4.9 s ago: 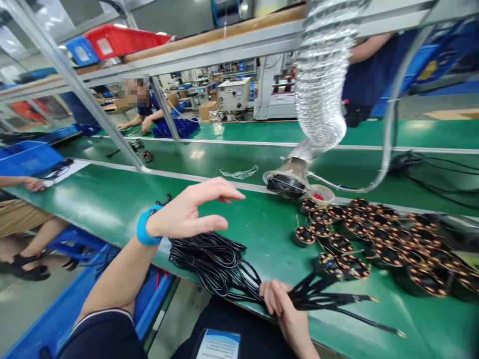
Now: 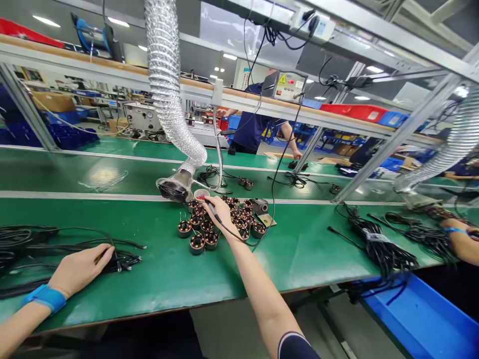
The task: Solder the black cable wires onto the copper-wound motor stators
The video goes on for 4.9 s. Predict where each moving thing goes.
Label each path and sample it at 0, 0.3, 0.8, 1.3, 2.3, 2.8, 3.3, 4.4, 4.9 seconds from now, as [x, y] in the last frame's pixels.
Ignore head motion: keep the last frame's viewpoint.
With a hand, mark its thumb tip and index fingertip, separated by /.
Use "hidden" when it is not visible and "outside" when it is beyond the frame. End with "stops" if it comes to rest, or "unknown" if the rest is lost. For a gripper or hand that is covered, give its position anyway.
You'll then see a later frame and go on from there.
soldering iron: [211, 209] [195, 232] [165, 238] [168, 234] [163, 237] [168, 237] [158, 228] [165, 230] [167, 233]
left hand: [104, 254]/[111, 253] [111, 250]/[103, 260] [111, 254]/[111, 257] [131, 216]/[122, 228] [127, 241]/[110, 250] stops
right hand: [204, 204]/[202, 198] [181, 223]/[180, 215] [150, 232]/[147, 233] [155, 229]/[152, 231] [151, 235]/[148, 239] [157, 234]/[154, 238] [145, 224]/[143, 227] [155, 226]/[151, 229] [157, 231]/[152, 236]

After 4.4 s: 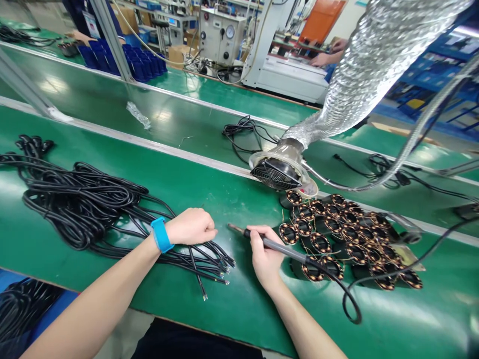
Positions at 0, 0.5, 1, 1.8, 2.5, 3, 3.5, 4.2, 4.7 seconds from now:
soldering iron: [271, 244] [276, 252] [317, 246] [320, 240] [289, 235] [284, 242] [278, 240] stops
copper-wound motor stator: [287, 233] [287, 233] [287, 233] [287, 233] [282, 234] [277, 235] [265, 231] [266, 235] [267, 234]
single black cable: hidden hidden hidden hidden hidden hidden hidden [139, 142] [152, 166]
thin solder wire: hidden hidden hidden hidden hidden [161, 160] [61, 91] [127, 99] [225, 158]
left hand: [216, 230]/[200, 238] [215, 230]/[200, 240] [217, 231]/[199, 239] [222, 216]/[215, 221] unknown
right hand: [254, 230]/[248, 231] [257, 240]/[250, 243] [297, 226]/[288, 225] [314, 224]/[315, 209] [287, 235]/[283, 230] [274, 237]/[275, 223] [266, 241]/[265, 227] [264, 239]/[265, 228] [264, 237]/[269, 225]

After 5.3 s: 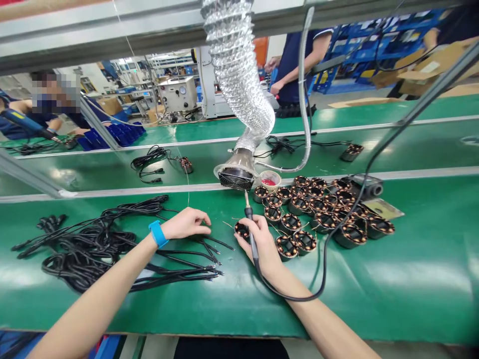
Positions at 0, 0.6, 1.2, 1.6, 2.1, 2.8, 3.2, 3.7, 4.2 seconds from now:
soldering iron: [251, 234] [248, 229] [247, 228] [249, 229] [250, 227] [244, 223] [240, 220] [237, 222] [229, 223]
copper-wound motor stator: [242, 230] [240, 230] [238, 229] [238, 229] [238, 228] [233, 223] [234, 223] [232, 225] [225, 228]
thin solder wire: [187, 182] [187, 182] [187, 182] [186, 183] [193, 182] [208, 178] [202, 176] [196, 177] [202, 179]
left hand: [214, 230]/[209, 228] [235, 217]/[233, 227] [232, 213]/[232, 223] [227, 229]/[227, 238] [213, 250]/[215, 250] [218, 222]/[223, 224] [222, 223]/[221, 233] [219, 217]/[218, 222] [223, 229]/[223, 234]
right hand: [241, 234]/[239, 223] [240, 235]/[235, 222] [238, 235]/[234, 222] [237, 234]/[236, 222] [237, 233]/[237, 221] [232, 229]/[230, 215] [228, 221]/[227, 212] [225, 223]/[225, 215] [221, 225]/[214, 219]

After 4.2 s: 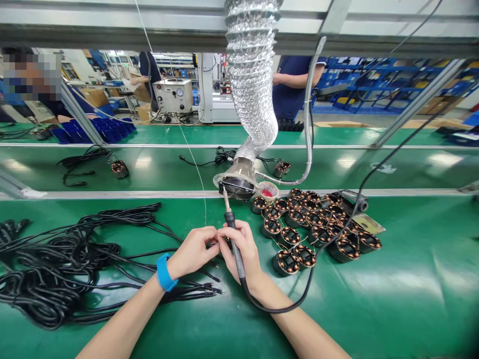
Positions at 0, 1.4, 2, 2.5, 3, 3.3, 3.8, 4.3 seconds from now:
soldering iron: [234, 237] [266, 246] [265, 245] [268, 245] [265, 245] stops
thin solder wire: [202, 186] [193, 187] stops
left hand: [224, 243]/[223, 248] [221, 229]/[219, 235] stops
right hand: [224, 239]/[217, 233] [249, 238]/[243, 241] [247, 241]/[242, 246] [253, 240]/[246, 242] [249, 241]/[243, 245] [252, 240]/[245, 244] [252, 240]/[246, 244] [251, 238]/[243, 241]

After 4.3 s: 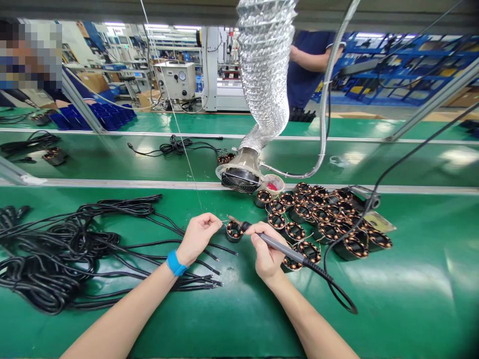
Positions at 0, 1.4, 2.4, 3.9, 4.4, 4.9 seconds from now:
soldering iron: [269, 240] [258, 233] [276, 252] [242, 231] [241, 233] [242, 235]
right hand: [255, 233]/[247, 236] [246, 225]/[240, 215] [264, 234]/[247, 244] [232, 229]/[228, 215] [233, 230]/[226, 220] [233, 233]/[228, 221]

